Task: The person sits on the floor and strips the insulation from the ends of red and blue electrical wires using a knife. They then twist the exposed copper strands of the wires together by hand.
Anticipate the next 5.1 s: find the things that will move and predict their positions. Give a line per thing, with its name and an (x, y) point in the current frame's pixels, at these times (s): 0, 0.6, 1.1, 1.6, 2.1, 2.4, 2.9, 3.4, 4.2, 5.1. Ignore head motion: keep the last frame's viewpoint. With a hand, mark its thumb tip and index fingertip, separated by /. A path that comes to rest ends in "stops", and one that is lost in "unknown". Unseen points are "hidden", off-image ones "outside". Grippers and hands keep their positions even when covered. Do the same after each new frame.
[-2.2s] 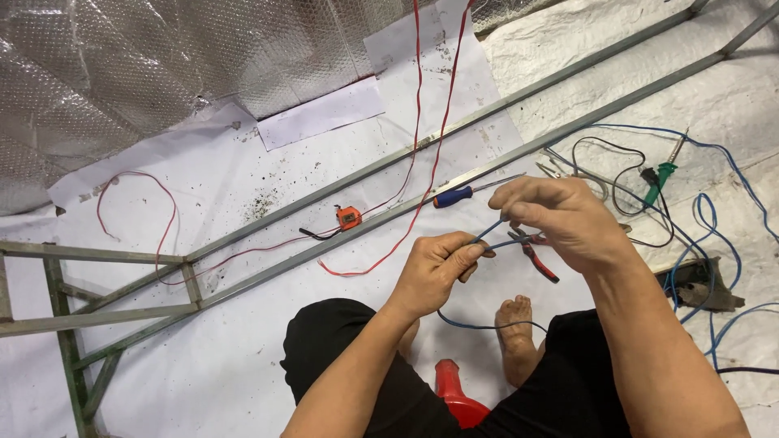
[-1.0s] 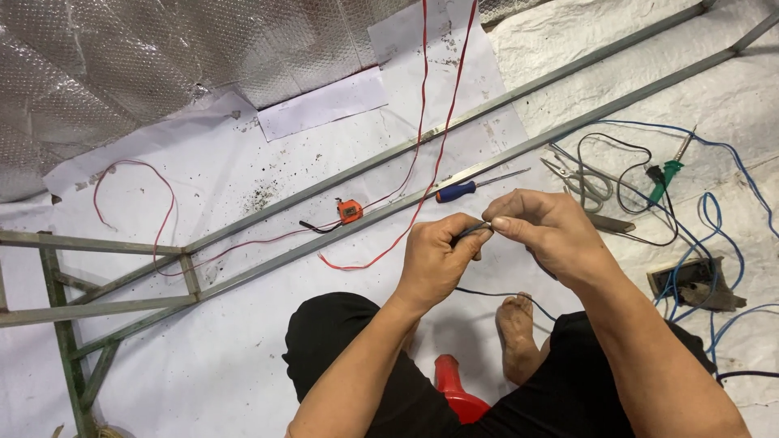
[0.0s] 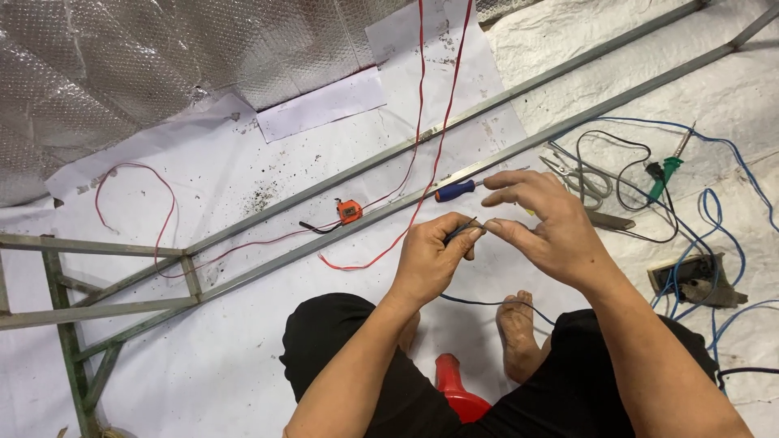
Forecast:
blue electrical wire: (469, 302) (472, 303) (470, 307) (470, 296) (463, 316) (464, 340) (470, 333) (488, 293) (468, 290) (467, 276)
red electrical wire: (274, 240) (274, 240) (274, 240) (274, 240) (274, 240) (274, 240) (274, 240) (274, 240) (274, 240) (310, 221)
left hand: (478, 228)/(482, 235) (477, 230)/(486, 235) (475, 227)/(485, 241) (471, 223)/(478, 229) (467, 239)/(477, 245) (463, 257)/(477, 257) (497, 243)/(512, 245) (450, 234)/(462, 237) (405, 224)/(412, 231) (323, 252)/(310, 235)
right hand: (483, 219)/(485, 205) (481, 215)/(483, 223) (484, 221)/(484, 218) (481, 215)/(478, 207) (471, 225)/(474, 227) (470, 244)/(469, 243) (513, 221)/(509, 227) (543, 219)/(541, 215) (517, 269)/(528, 265) (535, 273)/(541, 263)

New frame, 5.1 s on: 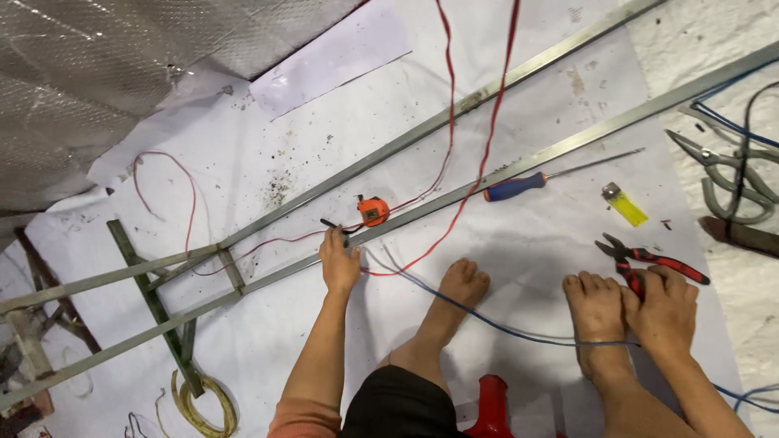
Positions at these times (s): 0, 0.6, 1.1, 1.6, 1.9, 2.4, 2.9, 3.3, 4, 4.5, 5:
red electrical wire: (329, 232) (413, 224) (495, 261) (355, 321) (527, 325) (489, 275) (535, 274) (563, 293) (565, 290) (586, 286) (540, 275)
left hand: (354, 248)/(340, 227) (431, 204)/(438, 195) (387, 251)/(393, 244) (235, 262)/(242, 246) (519, 371)/(521, 374) (360, 320)/(379, 320) (516, 239)/(529, 229) (546, 280)/(564, 280) (547, 288)/(551, 287) (527, 311)/(529, 315) (384, 303)/(378, 311)
right hand: (626, 288)/(637, 274) (614, 277)/(620, 252) (629, 230)/(601, 245) (574, 268)/(568, 281) (549, 268)/(528, 282) (603, 246)/(610, 234) (516, 302)/(516, 315) (569, 272)/(552, 253) (557, 274)/(554, 279) (624, 253)/(616, 261) (701, 248)/(700, 246)

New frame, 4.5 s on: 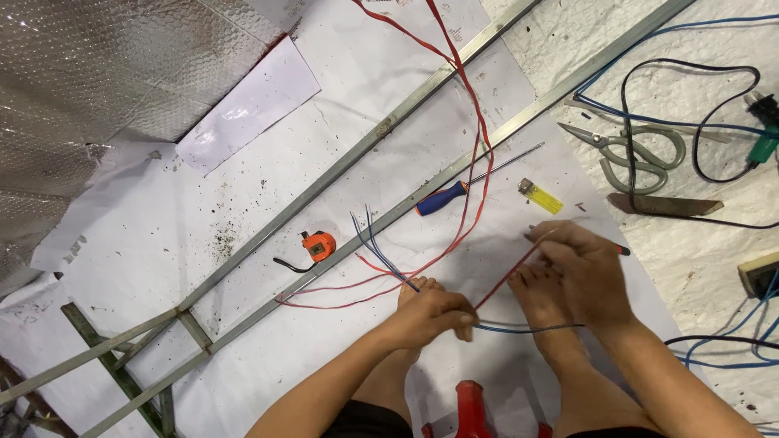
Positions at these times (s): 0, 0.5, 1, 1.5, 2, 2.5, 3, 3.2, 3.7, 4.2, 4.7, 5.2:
red electrical wire: (497, 290) (472, 280) (469, 306) (473, 307) (481, 309) (481, 309) (480, 306) (478, 307) (484, 309) stops
left hand: (473, 316)/(476, 319) (351, 332)/(348, 341) (474, 286)/(475, 283) (473, 291)/(476, 292) (477, 293)/(478, 292) (482, 291)/(481, 290) (483, 288)/(482, 280) (476, 287)/(476, 278) (479, 288)/(482, 280) (476, 287)/(479, 282) (480, 286)/(483, 279) (486, 293)/(486, 289)
right hand: (545, 244)/(540, 253) (613, 225)/(611, 223) (479, 278)/(481, 278) (484, 283)/(486, 284) (484, 279)/(482, 274) (487, 281)/(487, 283) (484, 278)/(483, 280) (478, 284)/(480, 284) (481, 284)/(479, 286) (483, 281)/(481, 286) (488, 277)/(486, 282) (492, 277)/(488, 281)

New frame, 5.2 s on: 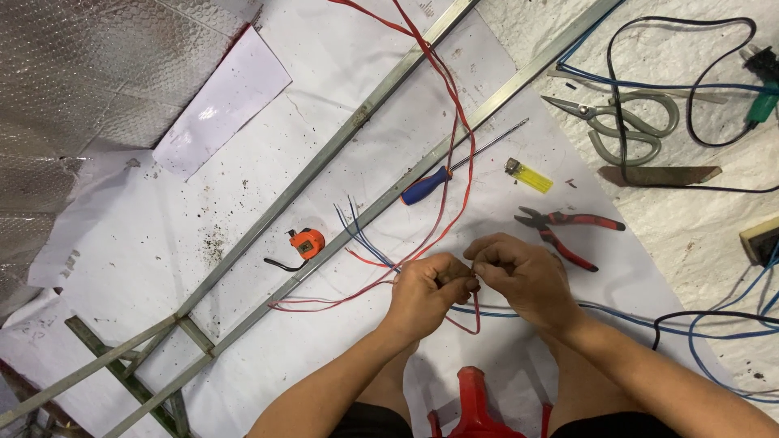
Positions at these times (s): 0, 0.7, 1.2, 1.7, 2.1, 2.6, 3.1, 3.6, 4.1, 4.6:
red electrical wire: (475, 297) (468, 297) (470, 295) (460, 295) (455, 292) (467, 287) (443, 263) (443, 262) (446, 257) (455, 271)
left hand: (474, 283)/(474, 279) (467, 279)/(464, 279) (464, 280)/(463, 280) (455, 277)/(453, 277) (449, 275)/(446, 277) (459, 271)/(454, 270) (441, 261)/(439, 257) (437, 259)/(438, 257) (435, 252)/(436, 252) (447, 251)/(446, 248)
right hand: (479, 267)/(476, 272) (469, 269)/(467, 267) (468, 272)/(469, 271) (457, 260)/(457, 264) (447, 259)/(451, 264) (452, 257)/(449, 260) (451, 269)/(450, 270) (454, 268)/(454, 267) (459, 262)/(456, 264) (463, 250)/(461, 241)

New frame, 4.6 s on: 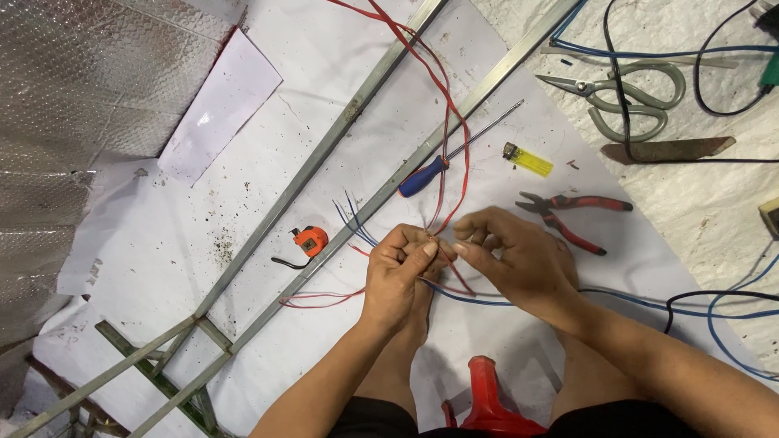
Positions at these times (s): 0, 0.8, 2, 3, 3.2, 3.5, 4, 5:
red electrical wire: (449, 264) (446, 292) (447, 290) (444, 285) (444, 282) (446, 281) (450, 283) (454, 281)
left hand: (439, 244)/(438, 241) (460, 265)/(460, 255) (457, 261)/(459, 260) (455, 255)/(456, 253) (454, 250)/(457, 248) (454, 249)/(455, 246) (459, 252)/(461, 250) (451, 246)/(451, 251)
right hand: (455, 242)/(454, 233) (453, 234)/(449, 243) (464, 249)/(462, 257) (460, 247)/(460, 251) (459, 248)/(453, 249) (455, 249)/(448, 243) (469, 234)/(465, 237) (475, 254)/(466, 261)

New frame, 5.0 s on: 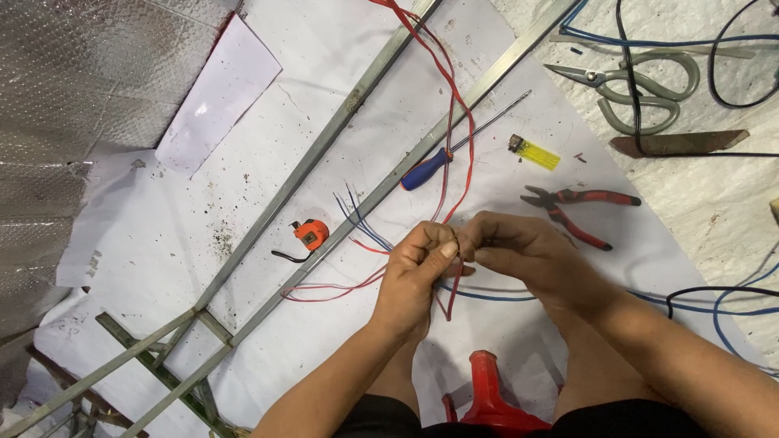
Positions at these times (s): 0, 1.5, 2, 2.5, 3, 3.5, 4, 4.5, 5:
red electrical wire: (458, 277) (438, 297) (473, 278) (467, 286) (458, 293) (457, 296) (465, 290) (461, 288) (455, 296)
left hand: (455, 241)/(455, 247) (460, 261)/(468, 257) (452, 242)/(466, 248) (431, 239)/(443, 257) (410, 249)/(402, 274) (416, 254)/(406, 276) (454, 263)/(448, 260) (464, 273)/(452, 268) (471, 286)/(460, 269)
right hand: (480, 249)/(470, 257) (474, 244)/(473, 244) (487, 247)/(474, 246) (496, 242)/(496, 283) (474, 264)/(498, 296) (462, 283)/(451, 271) (466, 271)/(457, 265) (472, 264)/(462, 264) (470, 265)/(464, 272)

